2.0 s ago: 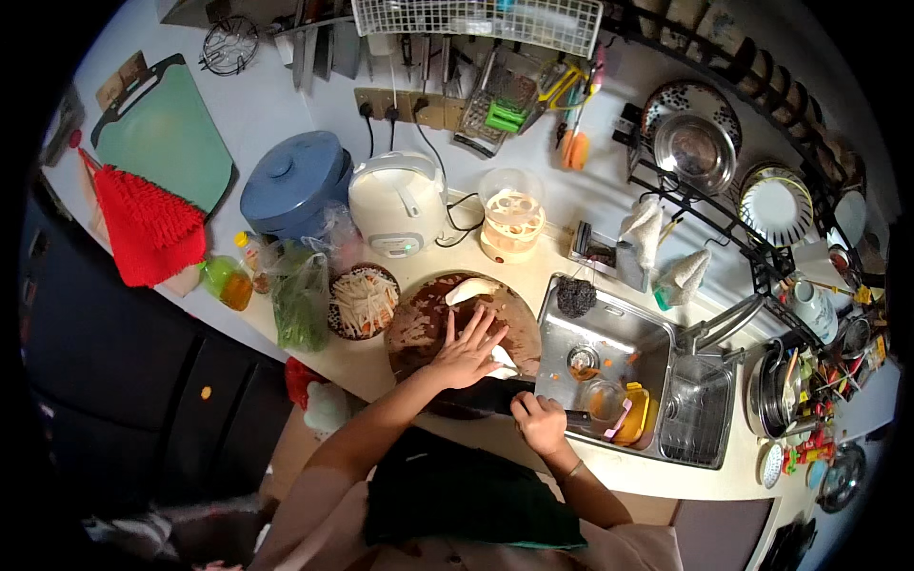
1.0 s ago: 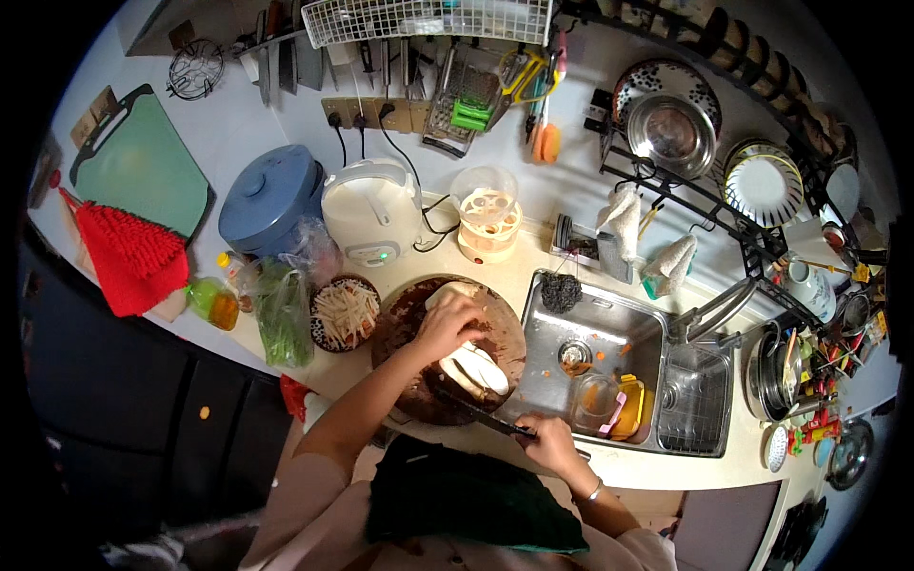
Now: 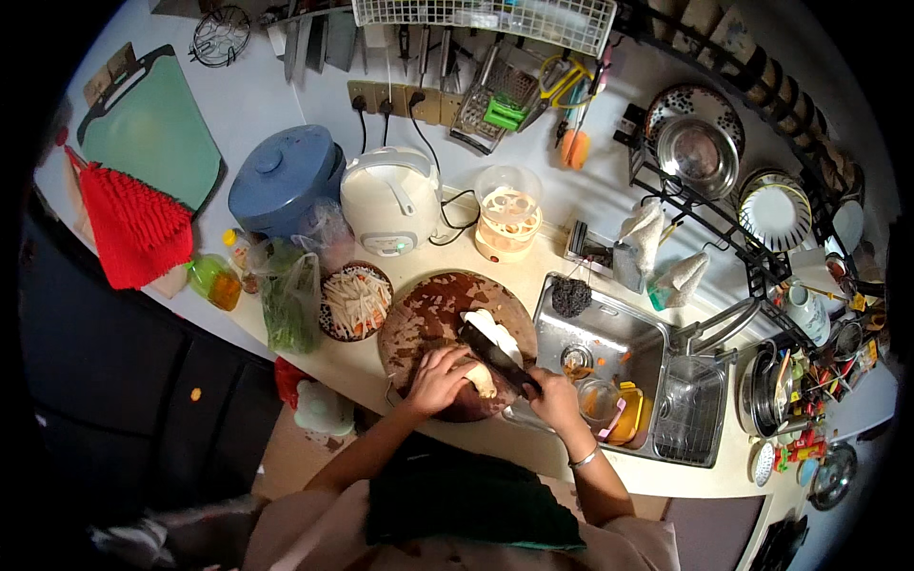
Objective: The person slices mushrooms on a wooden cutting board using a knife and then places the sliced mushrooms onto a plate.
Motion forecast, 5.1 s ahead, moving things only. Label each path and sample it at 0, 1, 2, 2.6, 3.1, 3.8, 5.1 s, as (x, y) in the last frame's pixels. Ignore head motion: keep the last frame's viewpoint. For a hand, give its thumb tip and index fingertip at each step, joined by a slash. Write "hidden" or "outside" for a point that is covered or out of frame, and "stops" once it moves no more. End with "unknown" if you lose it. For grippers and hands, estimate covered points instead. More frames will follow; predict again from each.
black cleaver: (498, 360) (483, 360) (478, 359) (471, 356) (479, 372) stops
right hand: (528, 386)/(531, 375) (513, 393)/(510, 376) (515, 395)/(511, 379) (501, 386)/(500, 367) (506, 405)/(504, 388) (520, 407)/(518, 385) (514, 408)/(514, 389)

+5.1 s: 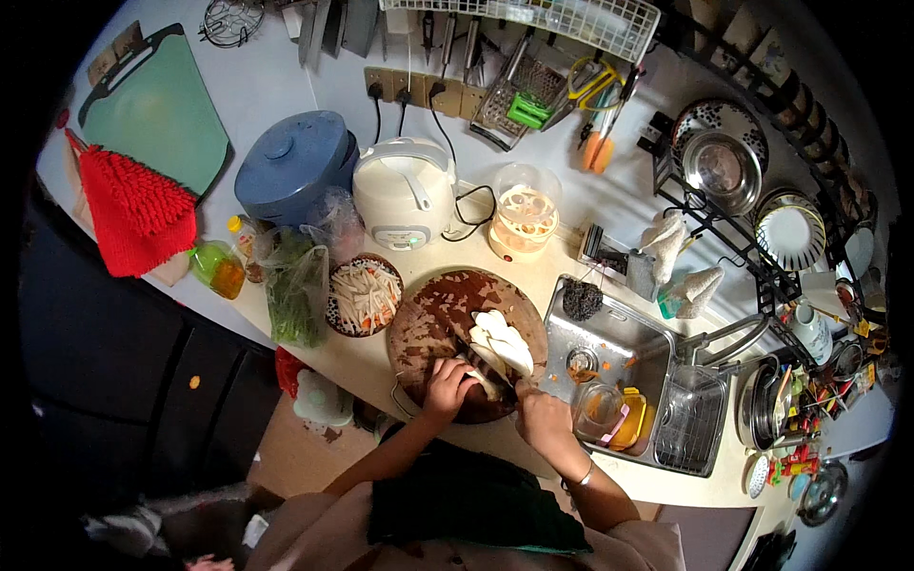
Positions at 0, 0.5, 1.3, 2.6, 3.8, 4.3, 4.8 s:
black cleaver: (491, 370) (484, 365) (500, 316) (532, 387) (475, 350) (546, 387) (543, 399)
pile of white mushroom slices: (503, 341) (503, 341) (503, 341) (494, 338) (444, 315) (438, 326) (439, 327)
left hand: (476, 378)/(470, 368) (476, 380)/(469, 372) (481, 383)/(475, 369) (485, 334)/(487, 298) (456, 342)/(462, 314) (418, 304)/(442, 292) (451, 332)/(457, 323)
right hand: (522, 412)/(523, 393) (508, 399)/(516, 382) (519, 349)/(521, 332) (548, 424)/(552, 421) (478, 372)/(477, 367) (545, 415)/(546, 419) (539, 431)/(538, 429)

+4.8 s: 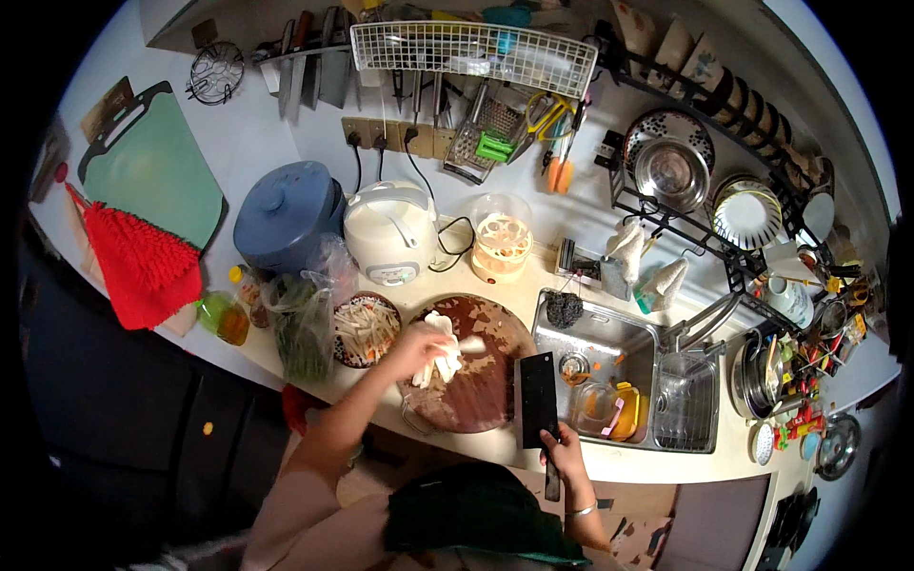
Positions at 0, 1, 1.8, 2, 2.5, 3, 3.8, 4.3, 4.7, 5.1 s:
black cleaver: (540, 403) (515, 386) (509, 397) (511, 397) (508, 389) (499, 388) (501, 389) (508, 394) (503, 388) (499, 393)
bunch of thin mushroom strips: (470, 344) (486, 389) (485, 392) (488, 392) (487, 393) (483, 393) (491, 396) (490, 395) (486, 394) (482, 394)
left hand: (448, 354)/(452, 345) (499, 404)/(501, 396) (492, 411)/(499, 397) (492, 412)/(499, 398) (494, 410)/(498, 398) (491, 410)/(496, 399) (478, 393)/(478, 390) (474, 393)/(474, 389) stops
right hand: (540, 432)/(539, 431) (544, 409)/(545, 401) (555, 419)/(550, 411) (554, 420)/(552, 411) (543, 414)/(543, 406) (526, 409)/(531, 401) (532, 413)/(530, 401) (532, 412)/(533, 402) (530, 405)/(535, 399) (530, 415)/(527, 401)

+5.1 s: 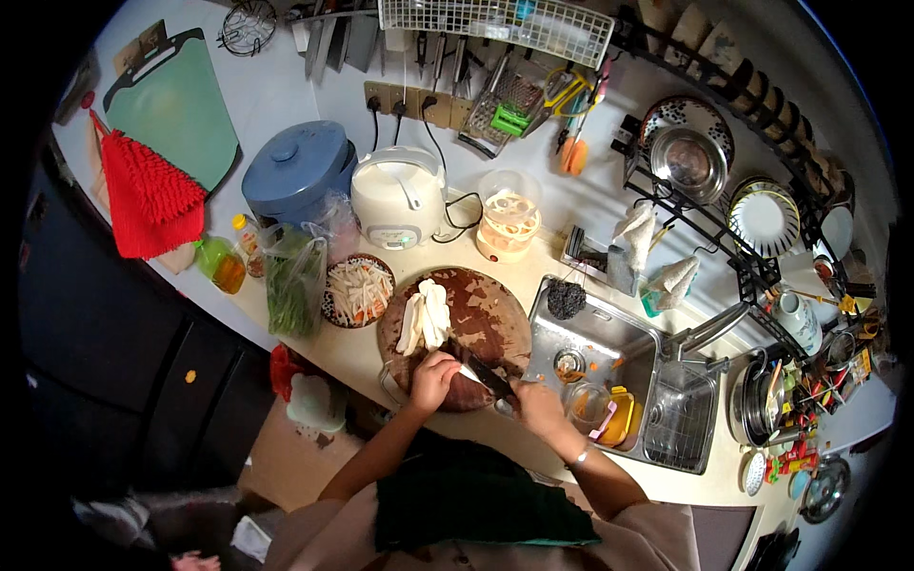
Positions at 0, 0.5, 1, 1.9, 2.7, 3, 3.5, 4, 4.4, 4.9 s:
black cleaver: (486, 374) (489, 372) (491, 358) (485, 365) (502, 390) (509, 395) (543, 382) (505, 387) (391, 308) (498, 330)
bunch of thin mushroom strips: (468, 373) (466, 371) (461, 370) (462, 368) (487, 368) (495, 366) (491, 372) (488, 342) (368, 267) hidden
left hand: (458, 367)/(456, 365) (456, 367)/(455, 365) (455, 367)/(454, 365) (459, 368)/(459, 365) (495, 379)/(484, 343) (500, 377)/(495, 352) (491, 367)/(479, 337) (497, 356)/(483, 324) (374, 275)/(372, 258) (371, 270)/(361, 260)
right hand: (515, 401)/(514, 386) (516, 397)/(520, 390) (510, 382)/(516, 373) (503, 387)/(510, 378) (517, 407)/(514, 396) (531, 416)/(528, 407) (550, 411)/(555, 410) (502, 408)/(506, 404) (401, 327)/(402, 327) (513, 365)/(513, 361)

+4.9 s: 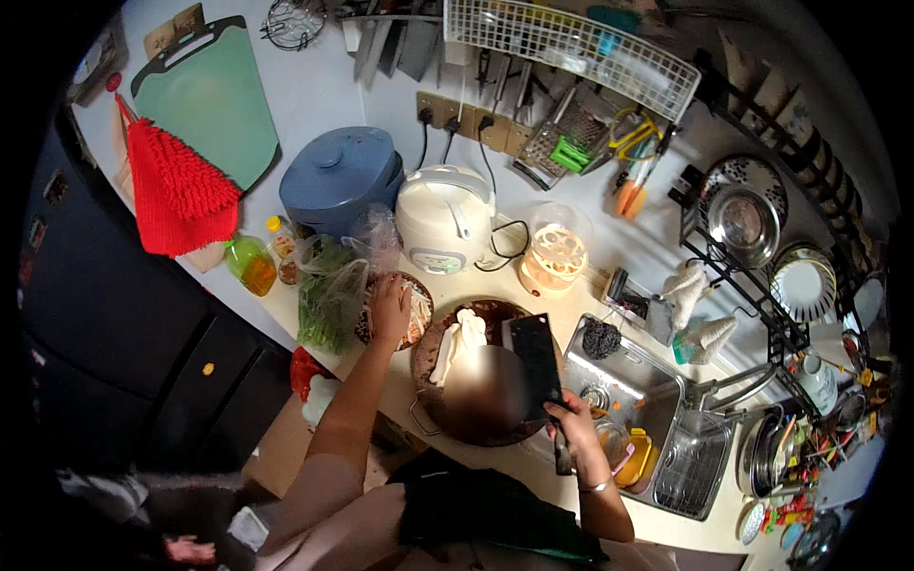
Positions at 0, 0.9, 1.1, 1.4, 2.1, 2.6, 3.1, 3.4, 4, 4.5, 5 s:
black cleaver: (534, 368) (560, 404) (560, 409) (558, 423) (529, 400) (525, 396) (522, 395) (517, 392) (516, 394) (519, 402) (522, 401)
white mushroom slice: hidden hidden hidden hidden (520, 403) (516, 401) (513, 403) (511, 399) (506, 397) (503, 396) hidden
left hand: (411, 290)/(401, 278) (510, 398)/(517, 395) (516, 396)/(523, 387) (517, 412)/(523, 402) (509, 412)/(517, 404) (508, 407)/(511, 401) (506, 405)/(507, 397) (506, 404)/(506, 399) (500, 397)/(500, 395) (497, 397)/(498, 395) (477, 352)/(464, 341)
right hand: (545, 405)/(545, 401) (569, 436)/(577, 429) (572, 439)/(578, 431) (570, 438)/(570, 427) (562, 442)/(559, 424) (556, 440)/(554, 422) (551, 439)/(552, 421) (542, 435)/(544, 420) stops

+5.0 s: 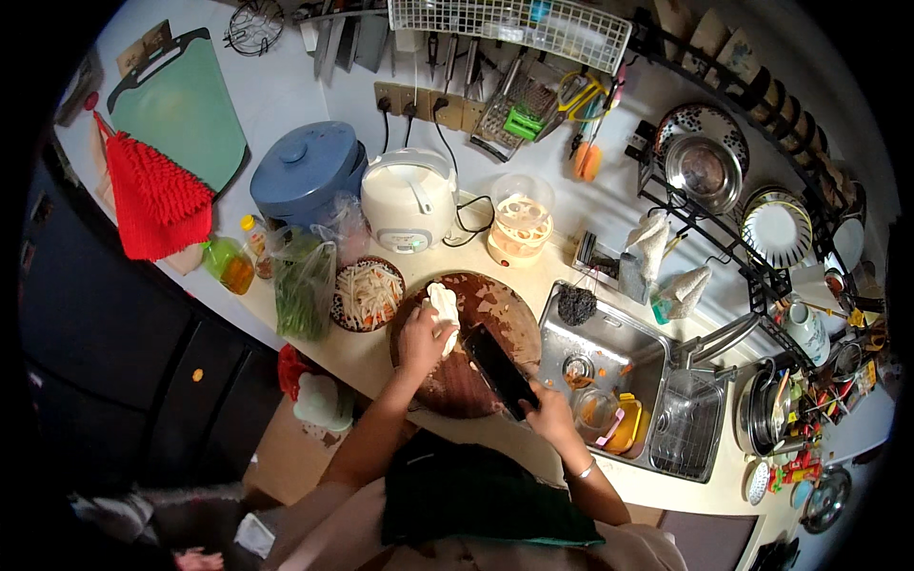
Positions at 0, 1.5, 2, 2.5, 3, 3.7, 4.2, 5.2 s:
black cleaver: (500, 371) (504, 380) (495, 374) (493, 373) (479, 371) (484, 379) (524, 367) (509, 372)
white mushroom slice: hidden (485, 385) (477, 379) (471, 378) (465, 376) (464, 376) (497, 357) (497, 357)
left hand: (450, 326)/(436, 317) (479, 391)/(478, 383) (474, 390)/(471, 384) (468, 386)/(463, 379) (466, 383)/(461, 380) (464, 385)/(459, 380) (477, 350)/(471, 346) (478, 386)/(485, 377)
right hand: (521, 402)/(525, 387) (540, 408)/(539, 398) (526, 408)/(527, 391) (519, 405)/(522, 391) (513, 411)/(514, 397) (512, 411)/(512, 394) (540, 400)/(548, 393) (534, 401)/(538, 393)

